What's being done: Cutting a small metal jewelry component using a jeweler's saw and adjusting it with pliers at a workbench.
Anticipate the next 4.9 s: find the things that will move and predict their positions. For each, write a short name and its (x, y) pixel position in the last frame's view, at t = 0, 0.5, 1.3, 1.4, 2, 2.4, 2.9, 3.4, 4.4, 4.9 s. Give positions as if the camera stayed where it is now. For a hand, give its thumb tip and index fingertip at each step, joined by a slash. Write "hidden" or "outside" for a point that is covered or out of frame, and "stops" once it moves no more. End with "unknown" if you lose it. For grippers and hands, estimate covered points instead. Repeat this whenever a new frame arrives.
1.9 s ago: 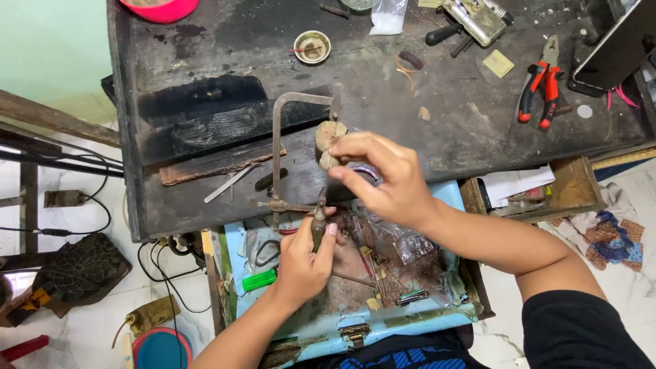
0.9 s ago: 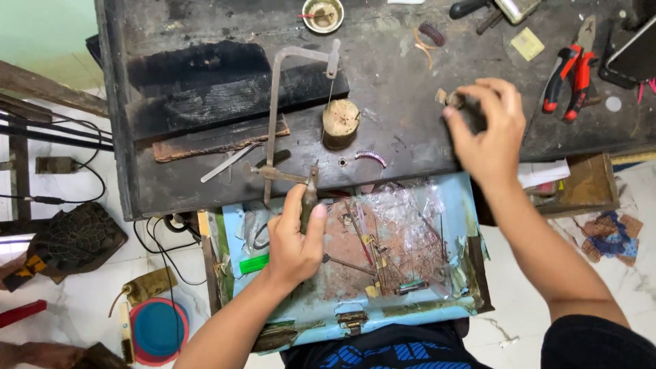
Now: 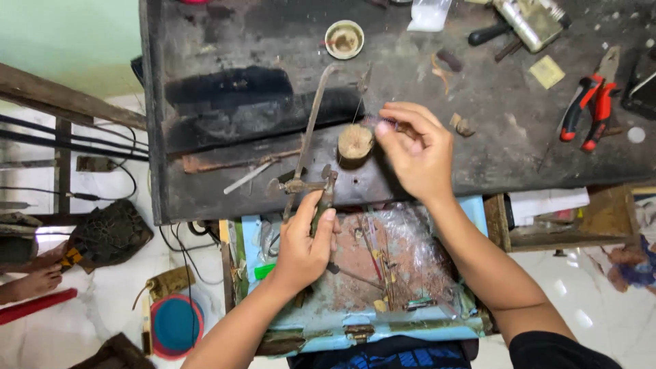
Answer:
jeweler's saw: (324, 150) (335, 168) (339, 162) (341, 161) (342, 165) (341, 166) (344, 148) (342, 167) (343, 158) (343, 160)
curved perforated metal jewelry piece: (379, 123) (379, 139) stops
left hand: (326, 213)/(333, 194) (349, 229)/(359, 219) (356, 227)/(351, 195) (358, 228)/(350, 192) (362, 237)/(355, 200) (360, 232)/(356, 200) (363, 217)/(357, 185) (366, 236)/(357, 199) (365, 224)/(361, 193) (365, 226)/(360, 195)
right hand: (380, 126)/(383, 112) (379, 146)/(375, 135) (381, 149)/(392, 140) stops

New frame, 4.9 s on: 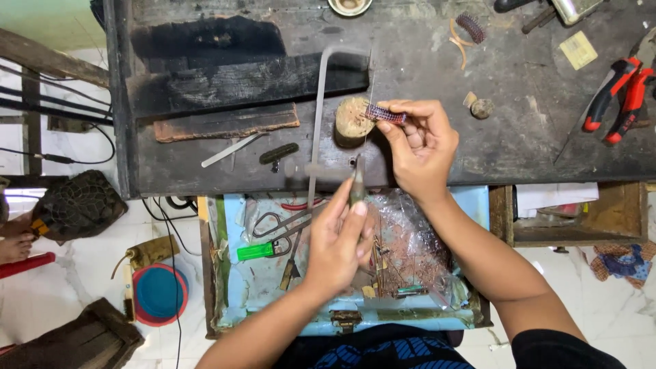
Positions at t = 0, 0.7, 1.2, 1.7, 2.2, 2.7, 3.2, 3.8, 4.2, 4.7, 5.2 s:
jeweler's saw: (340, 133) (341, 117) (341, 125) (336, 132) (334, 130) (334, 143) (335, 126) (332, 129) (334, 127) (332, 130) (335, 140)
left hand: (361, 210)/(357, 174) (362, 195)/(357, 158) (360, 205)/(355, 167) (353, 213)/(353, 176) (346, 205)/(348, 172) (347, 223)/(351, 186) (348, 204)/(350, 169) (347, 209)/(352, 174) (348, 207)/(350, 172) (344, 209)/(348, 176) (351, 220)/(354, 183)

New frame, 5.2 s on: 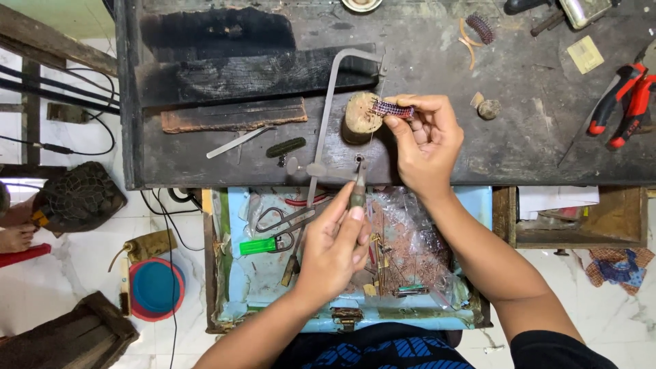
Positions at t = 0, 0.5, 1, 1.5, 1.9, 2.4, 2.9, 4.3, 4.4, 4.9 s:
jeweler's saw: (344, 135) (348, 117) (346, 133) (349, 133) (348, 133) (346, 134) (347, 122) (344, 133) (347, 120) (343, 126)
left hand: (358, 216)/(361, 179) (362, 198)/(364, 162) (361, 210)/(363, 174) (370, 209)/(369, 171) (366, 211)/(366, 175) (361, 215)/(362, 178) (360, 201)/(362, 165) (353, 210)/(357, 175) (358, 197)/(361, 163) (350, 203)/(354, 168)

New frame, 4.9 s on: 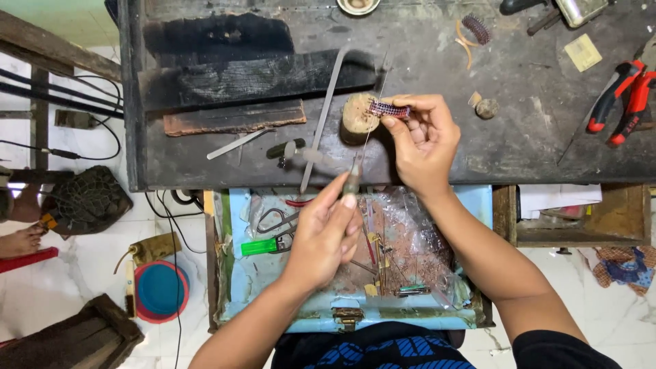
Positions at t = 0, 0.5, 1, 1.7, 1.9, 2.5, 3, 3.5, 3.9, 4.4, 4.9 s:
jeweler's saw: (340, 126) (344, 134) (348, 120) (347, 135) (351, 120) (351, 121) (347, 121) (342, 138) (344, 122) (341, 141) (345, 125)
left hand: (349, 202)/(353, 168) (358, 214)/(361, 178) (366, 196)/(367, 160) (375, 212)/(376, 177) (374, 200)/(371, 164) (370, 200)/(368, 163) (364, 202)/(365, 165) (356, 219)/(359, 181) (358, 199)/(362, 166) (353, 222)/(357, 183) (361, 208)/(364, 170)

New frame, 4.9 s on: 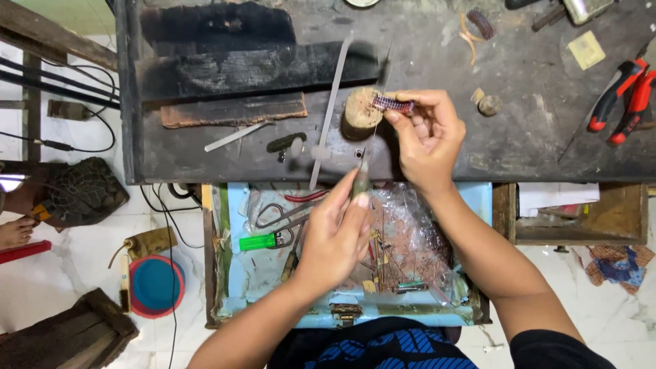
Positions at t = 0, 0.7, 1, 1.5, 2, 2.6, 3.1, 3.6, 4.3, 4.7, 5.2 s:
jeweler's saw: (348, 120) (345, 130) (343, 128) (346, 125) (346, 131) (346, 124) (347, 120) (349, 137) (345, 130) (346, 114) (343, 136)
left hand: (363, 203)/(366, 166) (359, 210)/(364, 173) (350, 207)/(358, 174) (357, 208)/(359, 169) (358, 213)/(359, 174) (357, 203)/(358, 169) (360, 197)/(362, 164) (365, 217)/(357, 175) (352, 209)/(356, 173) (354, 192)/(356, 159) (353, 215)/(358, 178)

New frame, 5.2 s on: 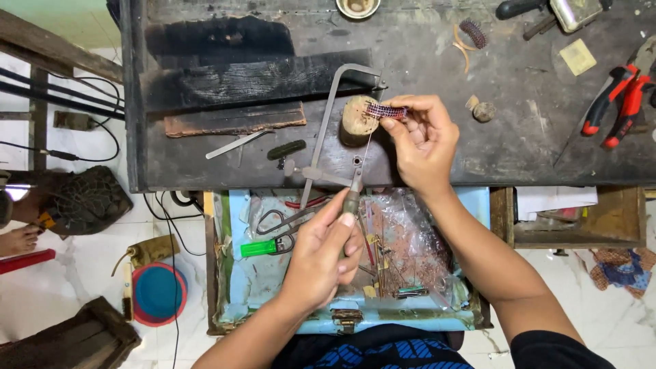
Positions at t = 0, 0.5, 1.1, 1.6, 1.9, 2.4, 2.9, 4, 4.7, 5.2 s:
jeweler's saw: (340, 144) (344, 125) (342, 132) (343, 133) (343, 136) (345, 122) (343, 130) (341, 131) (347, 124) (345, 122)
left hand: (352, 221)/(356, 185) (355, 204)/(360, 171) (350, 208)/(354, 174) (356, 214)/(359, 177) (355, 217)/(360, 180) (358, 199)/(360, 165) (355, 212)/(357, 175) (348, 208)/(353, 174) (357, 202)/(361, 169) (356, 202)/(359, 166)

